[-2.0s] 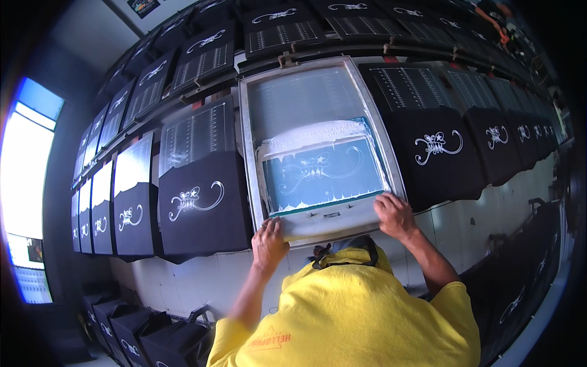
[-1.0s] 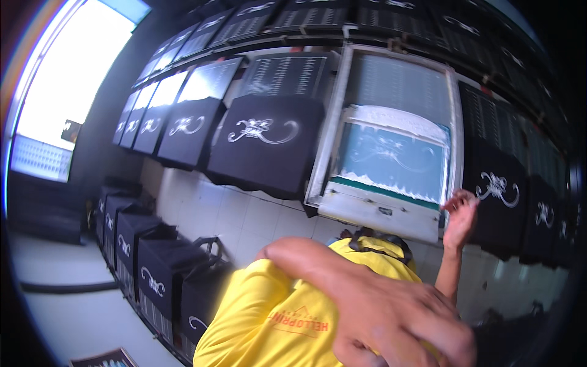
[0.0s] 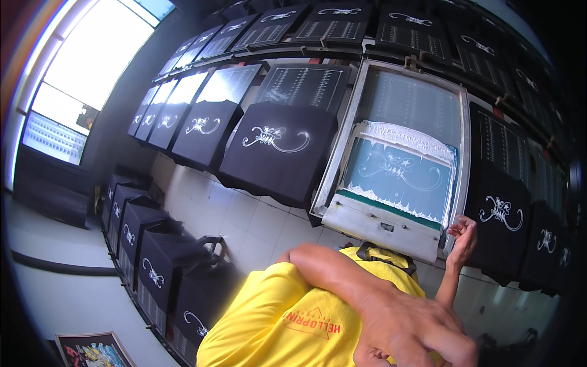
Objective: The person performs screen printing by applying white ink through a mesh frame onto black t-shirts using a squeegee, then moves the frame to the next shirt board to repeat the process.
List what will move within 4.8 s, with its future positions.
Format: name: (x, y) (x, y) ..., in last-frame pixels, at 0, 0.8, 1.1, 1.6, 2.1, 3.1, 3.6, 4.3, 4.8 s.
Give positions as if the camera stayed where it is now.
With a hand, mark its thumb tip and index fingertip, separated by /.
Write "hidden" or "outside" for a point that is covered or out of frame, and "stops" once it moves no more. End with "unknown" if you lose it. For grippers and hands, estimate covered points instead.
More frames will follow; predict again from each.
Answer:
metal screen printing frame with blue mesh: (400, 152) (404, 145) (404, 146) (405, 146) (405, 145) (321, 144) (253, 161) (259, 132) (274, 127)
metal squeegee with green blade: (382, 228) (382, 228) (382, 228) (382, 228) (382, 228) (317, 242) (259, 240) (230, 206) (235, 199)
left hand: outside (318, 181)/(320, 170) (317, 182)/(320, 174) (315, 178)/(316, 172) (312, 179)/(314, 184) (226, 215)/(229, 211) (194, 229)/(195, 224) (190, 178)/(194, 174) (202, 160)/(205, 157)
right hand: (475, 224)/(462, 217) (455, 231)/(458, 223) (453, 226)/(457, 221) (452, 223)/(456, 219) (453, 218)/(451, 218) (392, 193)/(394, 192) (319, 186)/(322, 185) (312, 184)/(316, 190) (326, 202)/(336, 204)

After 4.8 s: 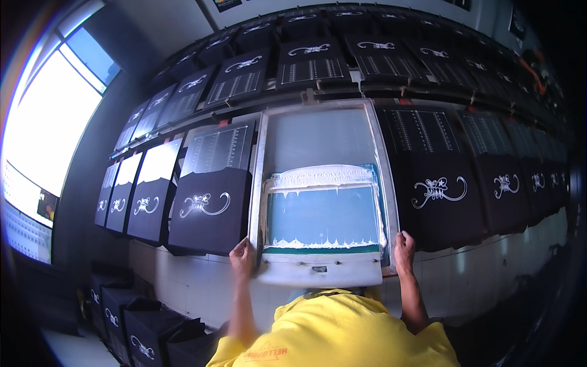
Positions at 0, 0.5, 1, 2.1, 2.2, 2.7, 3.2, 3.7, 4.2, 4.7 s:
metal squeegee with green blade: (320, 269) (319, 264) (323, 263) (321, 265) (319, 265) (317, 256) (317, 201) (311, 183) (314, 231) (316, 255)
left hand: (247, 243)/(247, 238) (248, 237)/(248, 231) (251, 238)/(252, 233) (249, 239)/(249, 235) (253, 253)/(257, 251) (317, 281)/(326, 283) (318, 272)/(320, 284) (317, 276)/(320, 286) (318, 274)/(319, 284) (319, 275)/(317, 279)
right hand: (399, 233)/(402, 231) (398, 228)/(399, 228) (401, 228)/(404, 226) (394, 231)/(397, 223) (371, 249)/(375, 233) (346, 261)/(340, 250) (349, 208)/(342, 196) (341, 188)/(340, 179) (348, 236)/(345, 223) (347, 260)/(342, 250)

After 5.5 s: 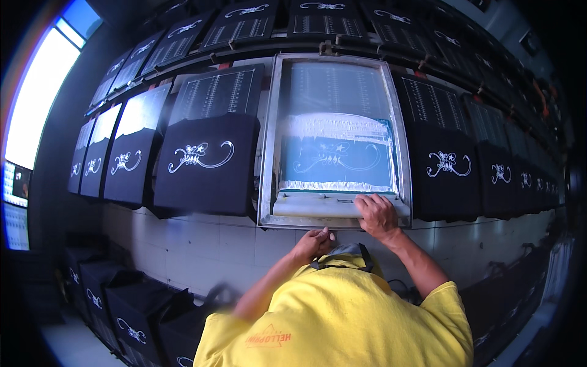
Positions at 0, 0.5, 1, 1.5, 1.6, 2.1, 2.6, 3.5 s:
metal squeegee with green blade: (336, 206) (338, 204) (339, 216) (339, 170) (338, 160) (338, 127) (339, 198) (335, 214)
left hand: (327, 229)/(331, 237) (284, 213)/(290, 197) (281, 225)/(291, 207) (283, 176)/(290, 162) (284, 164)/(290, 151) (283, 128)/(288, 123) (280, 202)/(290, 190) (261, 187)/(259, 185)
right hand: (363, 214)/(359, 202) (382, 207)/(377, 194) (390, 223)/(388, 212) (388, 176)/(386, 171) (387, 166)/(385, 161) (389, 129)/(386, 127) (392, 206)/(389, 200) (409, 187)/(411, 184)

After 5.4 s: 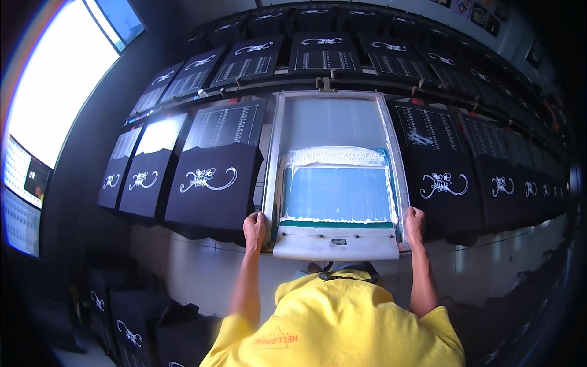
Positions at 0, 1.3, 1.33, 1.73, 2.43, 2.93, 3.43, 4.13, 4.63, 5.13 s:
metal squeegee with green blade: (338, 243) (330, 237) (331, 237) (328, 237) (324, 237) (329, 235) (332, 210) (333, 228) (331, 171) (331, 153)
left hand: (260, 212)/(259, 214) (260, 204)/(259, 206) (258, 205)/(258, 206) (258, 204)/(258, 209) (254, 202)/(258, 210) (273, 254)/(282, 234) (278, 209)/(283, 204) (279, 235)/(286, 222) (281, 174)/(286, 168) (278, 156)/(284, 151)
right hand: (410, 206)/(409, 215) (403, 204)/(401, 208) (401, 203)/(399, 209) (400, 202)/(398, 208) (401, 201)/(404, 196) (375, 257)/(369, 232) (382, 217)/(382, 210) (386, 233)/(381, 224) (381, 174)/(377, 169) (384, 157)/(382, 153)

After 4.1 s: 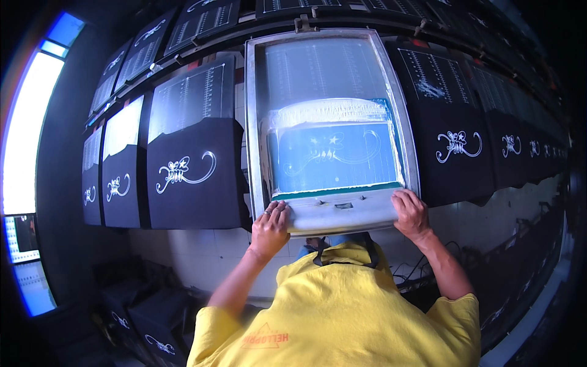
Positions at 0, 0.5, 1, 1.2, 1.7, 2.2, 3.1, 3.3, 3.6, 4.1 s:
metal screen printing frame with blue mesh: (327, 125) (327, 125) (327, 125) (327, 125) (327, 125) (329, 124) (284, 124) (237, 138) (201, 150) (193, 143)
metal squeegee with green blade: (341, 208) (330, 137) (331, 119) (341, 174) (342, 214) (343, 213) (306, 230) (259, 235) (221, 234) (212, 222)
left hand: (279, 223)/(286, 208) (268, 149)/(272, 140) (260, 133)/(267, 123) (271, 184)/(277, 176) (289, 235)/(292, 215) (256, 196)/(253, 190) (208, 202)/(213, 199) (176, 207)/(181, 204) (157, 211)/(161, 208) (151, 202)/(156, 199)
right hand: (401, 208)/(395, 199) (390, 136)/(385, 130) (397, 120)/(393, 115) (405, 170)/(399, 161) (387, 224)/(392, 206) (417, 167)/(418, 164) (401, 173)/(400, 172) (352, 179)/(353, 180) (295, 185)/(300, 185) (287, 172)/(290, 184)

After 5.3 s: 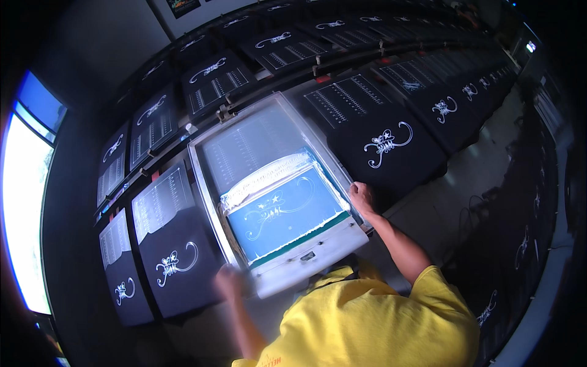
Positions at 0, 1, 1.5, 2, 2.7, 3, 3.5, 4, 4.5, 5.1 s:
metal squeegee with green blade: (307, 257) (306, 259) (302, 250) (275, 202) (273, 204) (300, 246) (302, 247) (302, 251) (296, 248) (300, 245)
left hand: (230, 268)/(232, 267) (247, 281)/(252, 283) (309, 273)/(321, 274) (308, 267)/(314, 274) (307, 268)/(313, 275) (308, 269)/(312, 276) (305, 268)/(310, 275) (308, 271)/(313, 278) (265, 280)/(259, 261) (260, 278)/(257, 263)
right hand: (351, 185)/(352, 188) (332, 246)/(323, 228) (324, 243)/(313, 236) (302, 198)/(292, 191) (300, 197)/(295, 189) (325, 238)/(319, 234) (327, 241)/(320, 239) (326, 243)/(319, 239) (325, 238)/(311, 232) (350, 224)/(341, 218)

